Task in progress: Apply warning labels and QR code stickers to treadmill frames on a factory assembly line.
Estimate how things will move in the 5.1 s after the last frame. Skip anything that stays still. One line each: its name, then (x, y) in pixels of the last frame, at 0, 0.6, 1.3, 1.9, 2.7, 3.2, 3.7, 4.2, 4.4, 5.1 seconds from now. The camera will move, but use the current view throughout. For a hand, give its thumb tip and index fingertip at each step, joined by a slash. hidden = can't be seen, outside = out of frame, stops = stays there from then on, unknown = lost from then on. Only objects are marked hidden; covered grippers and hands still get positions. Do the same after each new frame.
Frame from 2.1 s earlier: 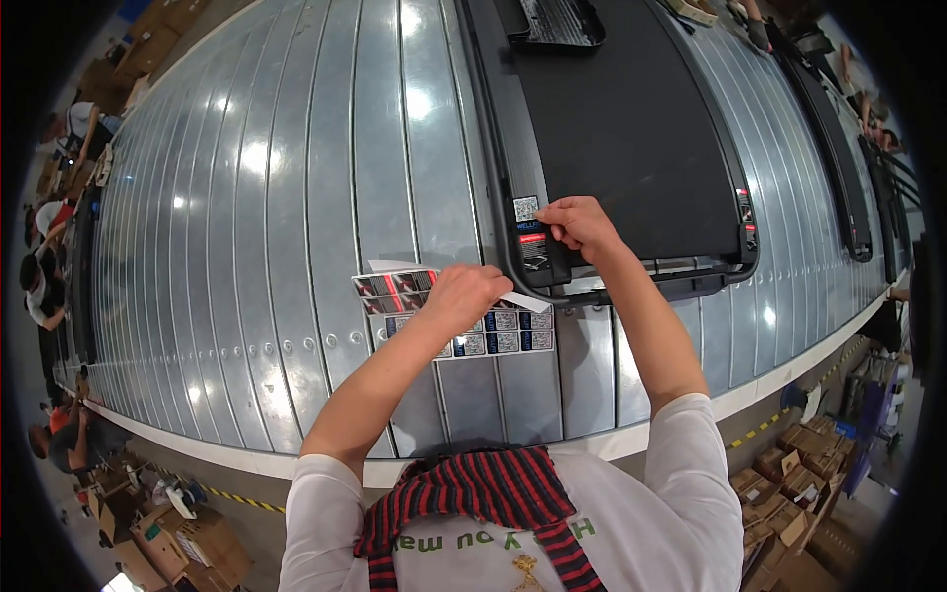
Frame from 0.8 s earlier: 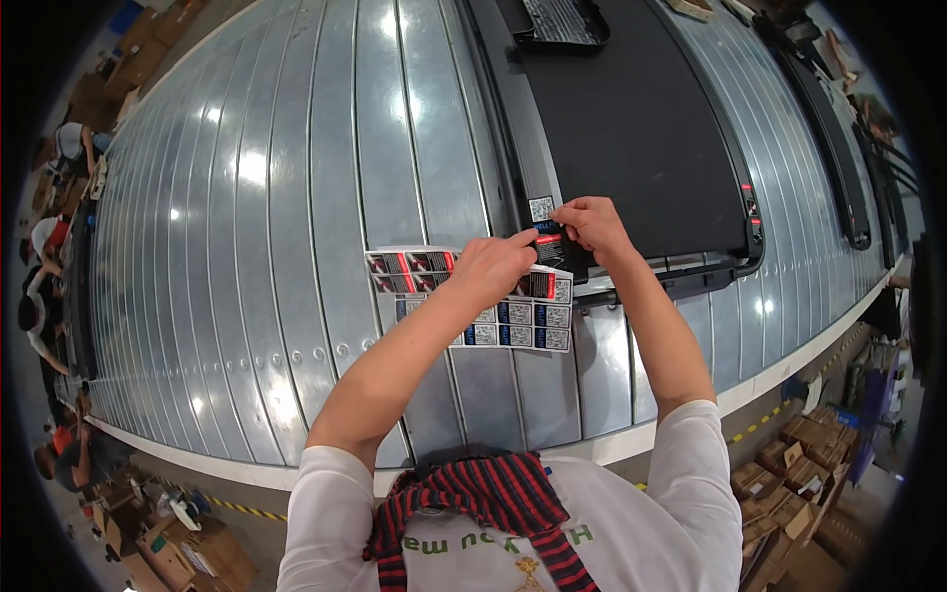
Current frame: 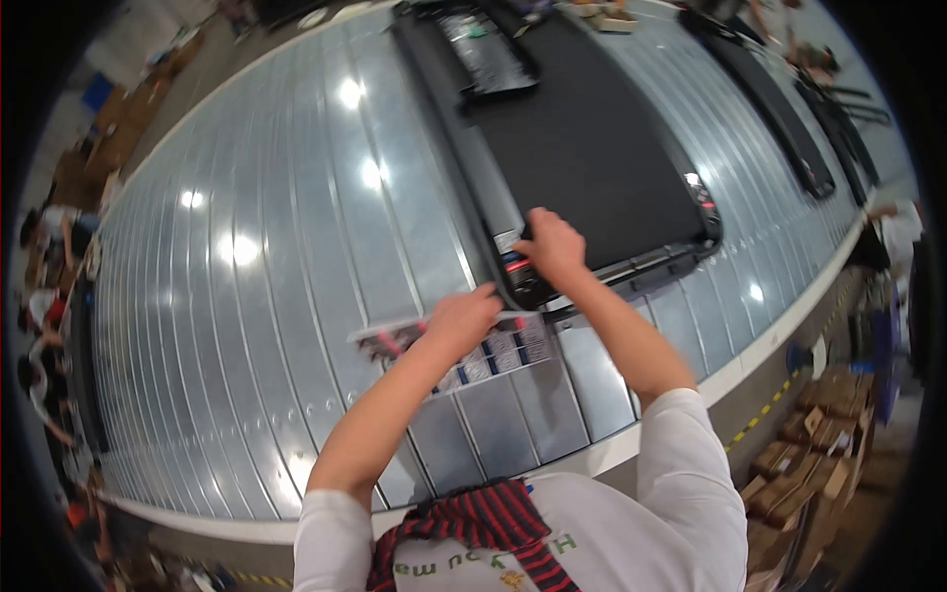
red and black warning label sheet: (414, 337) (382, 510) outside outside outside (177, 582) (156, 556) (122, 505) (99, 491) (98, 470)
blue and white QR code sticker sheet: (481, 358) (434, 486) (267, 589) outside outside (165, 562) (163, 552) (127, 507) (102, 480) (97, 462)
left hand: (489, 324)/(487, 316) (365, 514)/(365, 501) outside outside outside (171, 577)/(172, 574) (144, 538)/(146, 536) (113, 495)/(113, 488) (102, 485)/(102, 480) (94, 467)/(94, 460)
right hand: (525, 245)/(535, 231) (476, 266)/(492, 240) (265, 568)/(268, 566) outside outside (163, 577)/(156, 575) (137, 536)/(136, 534) (98, 496)/(98, 493) (107, 513)/(102, 508) (100, 477)/(100, 473)

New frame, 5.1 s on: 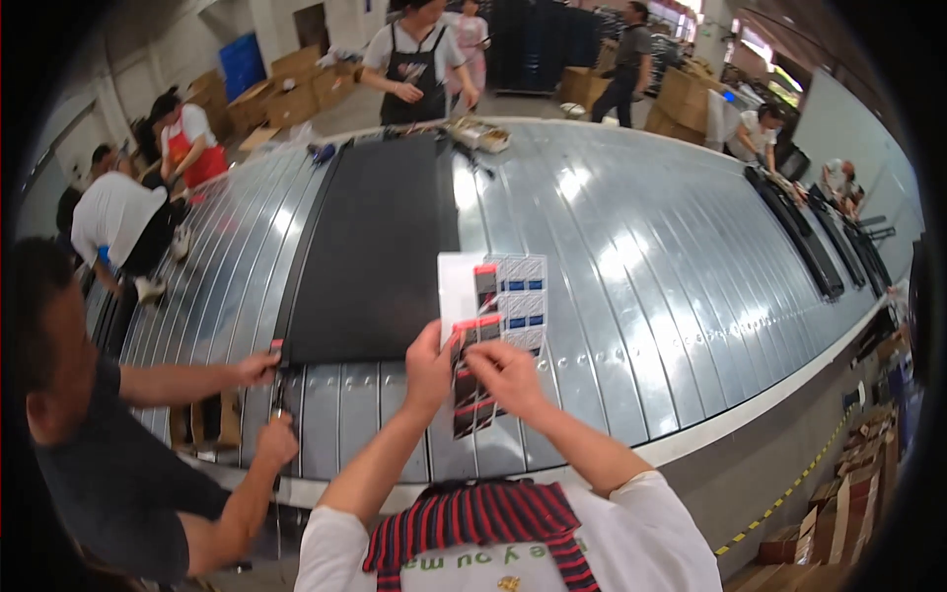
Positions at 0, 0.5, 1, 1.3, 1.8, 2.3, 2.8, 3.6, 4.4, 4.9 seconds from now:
red and black warning label sheet: (471, 343) (463, 321) (471, 328) (430, 354) (446, 419) (420, 445) (423, 430) (401, 354) (411, 356) (411, 354)
blue and white QR code sticker sheet: (519, 318) (491, 303) (493, 317) (463, 350) (450, 430) (427, 458) (468, 446) (438, 375) stops
red and black warning sticker: hidden hidden (462, 369) (471, 381) (483, 363) (422, 401) (516, 371) (468, 310) stops
left hand: (460, 335)/(457, 324) (453, 337)/(446, 326) (457, 350)/(453, 338) (424, 347)/(425, 336) (423, 417)/(430, 403) (422, 444)/(431, 432) (405, 427)/(415, 424) (437, 356)/(441, 351) (445, 353)/(445, 348) (442, 350)/(443, 347)
right hand: (473, 359)/(470, 352) (456, 364)/(451, 360) (461, 382)/(465, 381) (485, 394)/(493, 383) (477, 436)/(498, 372) (448, 446)/(443, 411) (526, 391)/(532, 383) (479, 313)/(479, 315) stops

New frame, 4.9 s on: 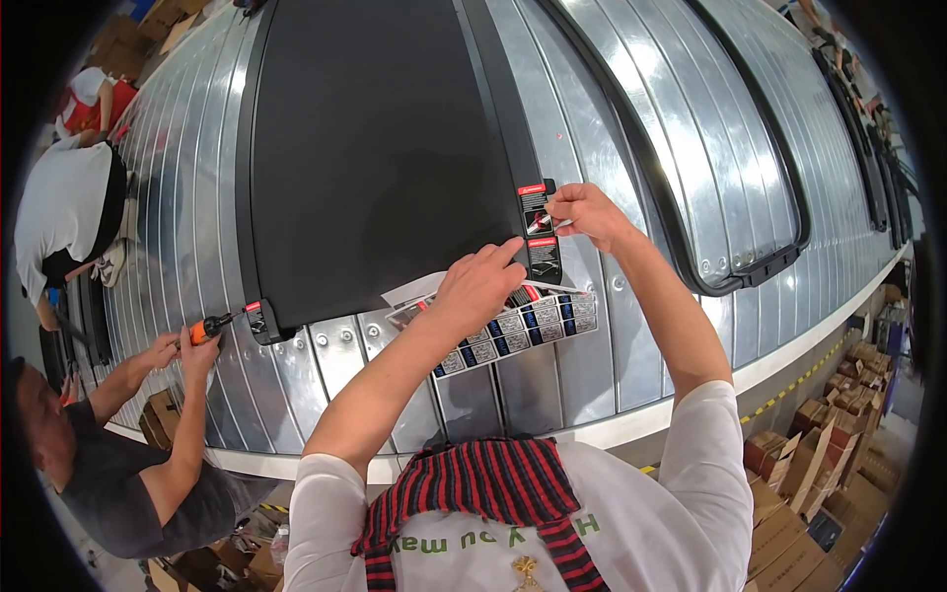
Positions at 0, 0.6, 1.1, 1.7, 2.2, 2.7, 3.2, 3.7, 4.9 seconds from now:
red and black warning label sheet: (459, 299) (473, 288) (479, 286) (378, 379) (284, 499) (225, 493) (234, 480) (230, 408) (222, 364)
blue and white QR code sticker sheet: (506, 332) (505, 331) (506, 331) (454, 373) (254, 471) (196, 477) (230, 476) (247, 405) (254, 401)
left hand: (506, 287)/(506, 282) (512, 282)/(517, 274) (516, 276)/(518, 270) (360, 384)/(364, 353) (250, 483)/(256, 462) (200, 485)/(203, 462) (206, 466)/(209, 437) (206, 383)/(213, 372) (247, 350)/(252, 344)
right hand: (546, 207)/(547, 210) (550, 206)/(552, 211) (527, 198)/(555, 200) (471, 361)/(454, 336) (269, 494)/(254, 481) (214, 497)/(203, 494) (217, 476)/(209, 463) (195, 420)/(193, 417) (273, 268)/(279, 274)

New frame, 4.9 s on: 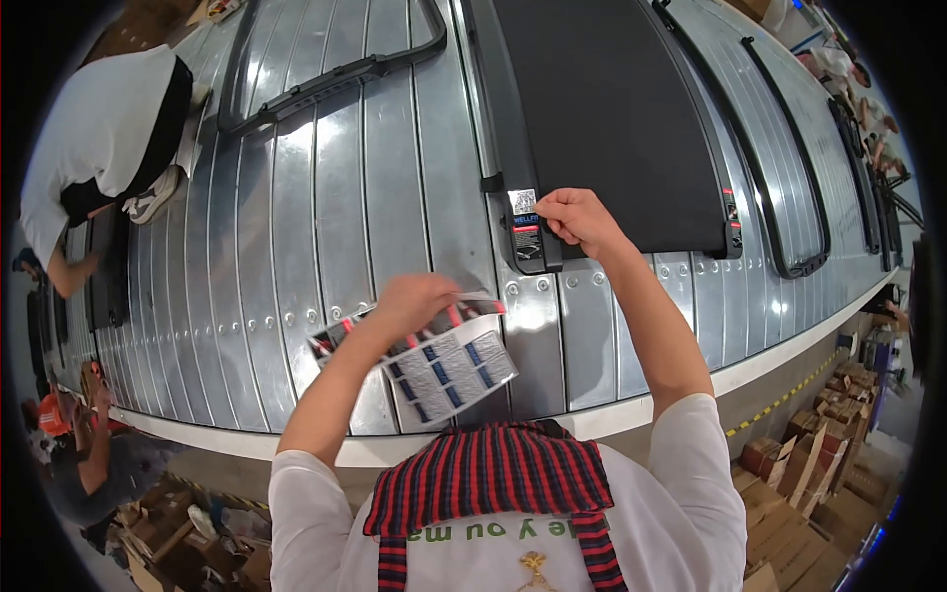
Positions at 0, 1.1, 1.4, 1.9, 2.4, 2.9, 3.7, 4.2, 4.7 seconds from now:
red and black warning label sheet: (392, 321) (419, 280) (420, 271) (432, 257) (434, 259) (425, 315) (257, 331) (301, 332) (301, 332)
blue and white QR code sticker sheet: (448, 370) (464, 337) (463, 332) (466, 324) (469, 323) (422, 352) (295, 307) (319, 160) (319, 160)
left hand: (451, 301)/(453, 296) (488, 267)/(493, 262) (493, 265)/(496, 258) (492, 252)/(497, 246) (503, 252)/(503, 248) (423, 304)/(423, 305) (245, 313)/(231, 302) (617, 253)/(613, 216) (742, 305)/(734, 287)
right hand: (538, 204)/(542, 213) (534, 205)/(536, 210) (533, 206)/(534, 211) (534, 206)/(536, 213) (537, 210)/(538, 217) (507, 231)/(516, 204) (595, 390)/(604, 369) outside (767, 264)/(775, 255)

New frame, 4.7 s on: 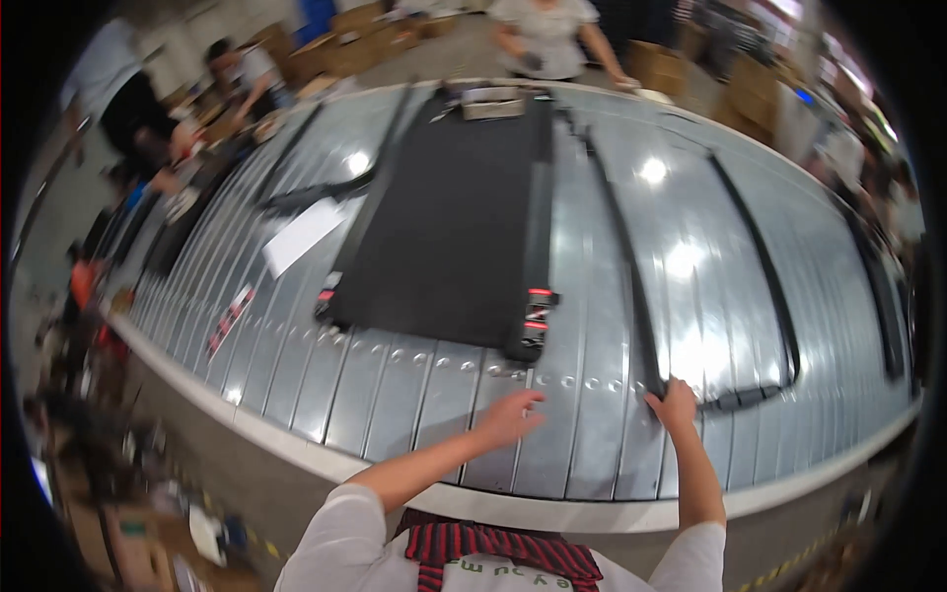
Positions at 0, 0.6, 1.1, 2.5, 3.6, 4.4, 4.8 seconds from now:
black U-shaped treadmill handlebar: (740, 398) (695, 486) (603, 509) (387, 397) (409, 362) (379, 345) (379, 345)
left hand: (540, 419)/(541, 400) (607, 407)/(587, 398) (527, 354)/(508, 347) (322, 292)/(324, 285) (349, 278)/(350, 284) (253, 324)/(247, 307) (243, 336)/(239, 315)
right hand: (651, 395)/(670, 386) (607, 451)/(614, 444) (717, 438)/(714, 443) (599, 347)/(608, 348) (600, 316)/(606, 315) (432, 286)/(438, 271) (291, 279)/(297, 266)

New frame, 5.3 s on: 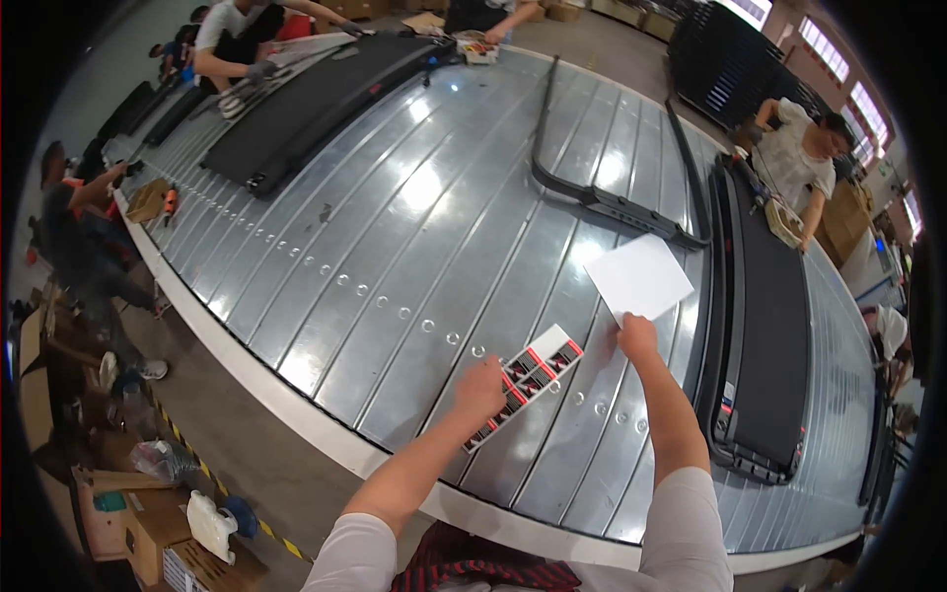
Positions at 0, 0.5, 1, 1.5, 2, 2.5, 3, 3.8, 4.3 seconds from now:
red and black warning label sheet: (521, 385) (370, 391) (289, 499) (265, 494) (229, 453) (288, 447) (374, 303) (212, 332) (246, 327)
blue and white QR code sticker sheet: (639, 278) (663, 288) (737, 218) (737, 218) (717, 188) (710, 186) (464, 211) (108, 415) (148, 388)
left hand: (492, 389)/(491, 370) (361, 405)/(357, 388) (294, 519)/(281, 500) (272, 520)/(258, 506) (246, 511)/(241, 497) (285, 459)/(277, 439) (379, 332)/(388, 316) (218, 389)/(237, 367) (253, 349)/(267, 339)
right hand: (625, 328)/(628, 327) (622, 292)/(624, 294) (623, 309)/(635, 278) (700, 260)/(725, 253) (642, 219)/(674, 191) (665, 234)/(661, 227) (489, 345)/(487, 292) (215, 416)/(210, 387) (308, 330)/(320, 309)

